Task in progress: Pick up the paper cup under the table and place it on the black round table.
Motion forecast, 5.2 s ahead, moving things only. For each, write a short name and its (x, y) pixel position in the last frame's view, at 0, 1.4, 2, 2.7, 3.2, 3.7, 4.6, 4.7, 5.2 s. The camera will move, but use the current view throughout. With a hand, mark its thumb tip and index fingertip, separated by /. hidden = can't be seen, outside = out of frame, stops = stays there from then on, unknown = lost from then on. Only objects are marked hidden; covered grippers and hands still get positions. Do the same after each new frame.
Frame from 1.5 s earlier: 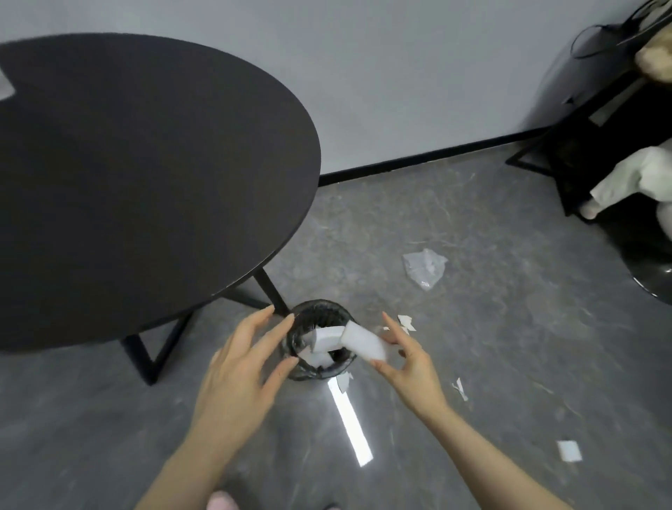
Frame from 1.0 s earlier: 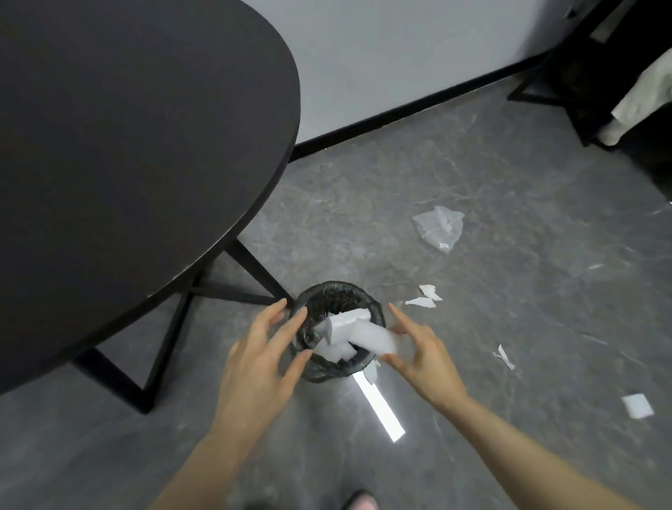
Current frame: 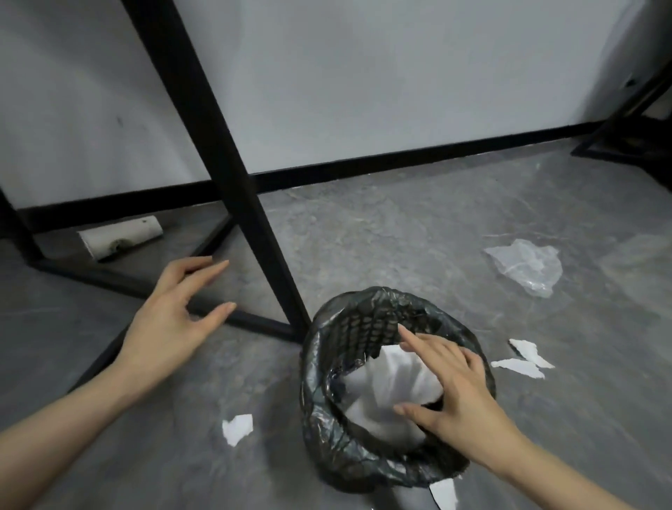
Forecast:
white paper cup: (121, 237) (121, 237) (121, 237) (133, 231) (149, 241) (128, 260) (194, 300) (207, 300) (293, 256)
left hand: (231, 309)/(230, 267) (104, 257)/(79, 226) (117, 241)/(84, 224) (127, 240)/(99, 225) (126, 226)/(118, 213) (103, 229)/(87, 197) (175, 266)/(99, 135) (189, 267)/(125, 120) (314, 218)/(268, 66)
right hand: (390, 410)/(400, 322) (139, 306)/(136, 236) (132, 270)/(137, 210) (144, 268)/(145, 215) (153, 270)/(157, 213) (124, 309)/(132, 223) (147, 350)/(198, 176) (152, 350)/(216, 166) (266, 253)/(367, 118)

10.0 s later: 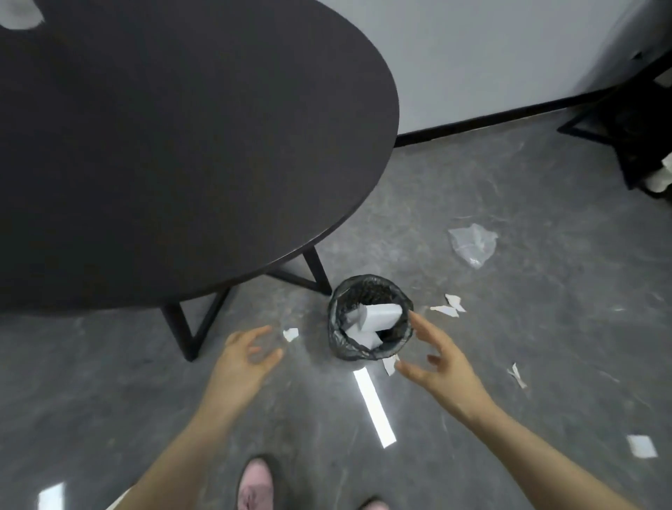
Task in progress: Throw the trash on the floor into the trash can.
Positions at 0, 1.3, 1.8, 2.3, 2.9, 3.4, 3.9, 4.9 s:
torn white paper scrap: (391, 365) (391, 365) (391, 365) (391, 365) (390, 362) (395, 335) hidden hidden

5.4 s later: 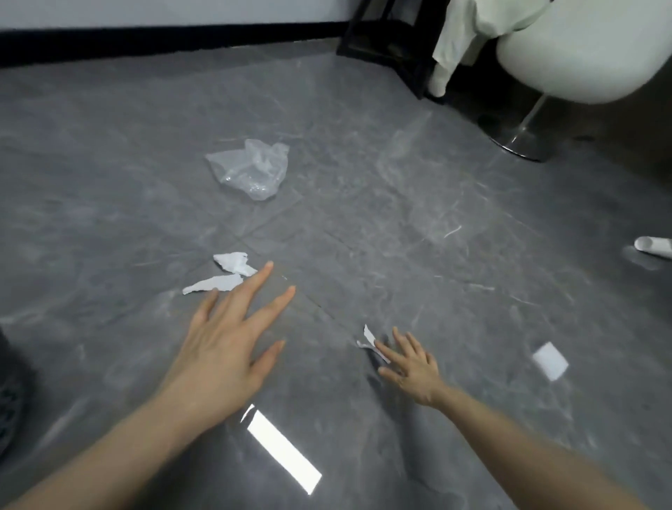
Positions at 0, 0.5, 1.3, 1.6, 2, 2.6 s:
twisted white paper scrap: (372, 343) (350, 321) (264, 306) (242, 318) (175, 354) (161, 349)
long white paper scrap: (213, 284) (213, 284) (213, 284) (213, 284) (213, 284) (197, 294)
left hand: (281, 343)/(292, 292) (279, 367)/(278, 329) (261, 323)/(255, 294) (227, 317)/(233, 316) (165, 369)/(164, 379) (148, 362)/(153, 369)
right hand: (377, 367)/(374, 339) (351, 346)/(346, 321) (288, 303)/(245, 306) (249, 292)/(221, 287) (208, 311)/(208, 288) (193, 320)/(206, 279)

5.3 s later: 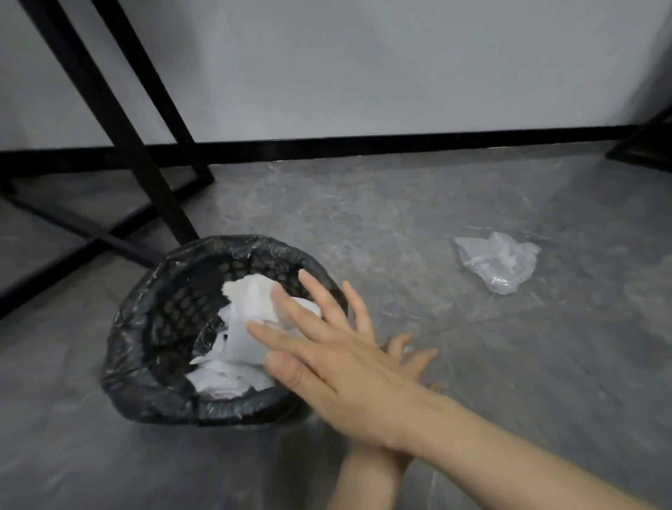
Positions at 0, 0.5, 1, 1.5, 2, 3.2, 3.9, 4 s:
clear bubble wrap: (498, 261) (498, 261) (498, 261) (498, 261) (461, 306) (479, 237) (223, 312) (220, 321)
right hand: (272, 355)/(246, 313) (505, 287)/(505, 262) (496, 300)/(497, 285) (486, 300)/(481, 285) (468, 368)/(459, 338) (471, 331)/(486, 283) (232, 323)/(222, 285) (232, 330)/(219, 295)

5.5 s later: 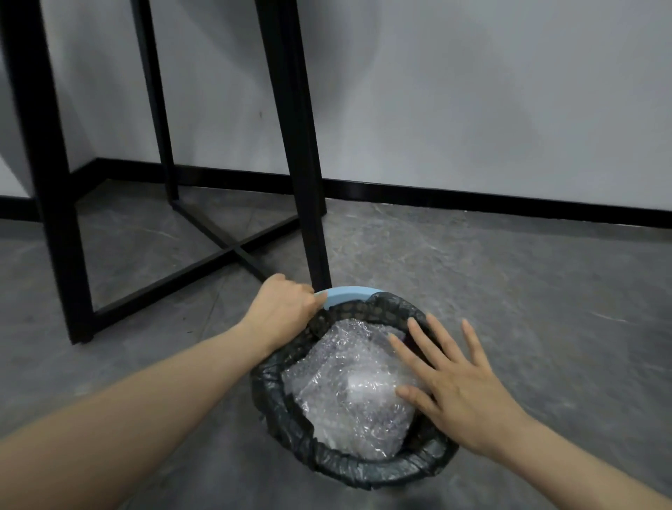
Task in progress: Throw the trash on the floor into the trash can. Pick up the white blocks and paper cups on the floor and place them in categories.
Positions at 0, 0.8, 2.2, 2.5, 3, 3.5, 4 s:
left hand: (303, 317)/(306, 311) (320, 306)/(330, 283) (280, 297)/(288, 279) (344, 306)/(349, 270) (375, 328)/(370, 264) (579, 406)/(562, 352) unknown
right hand: (397, 376)/(398, 344) (375, 293)/(363, 263) (396, 272)/(399, 252) (392, 308)/(384, 280) (425, 339)/(428, 285) (604, 424)/(615, 346) unknown

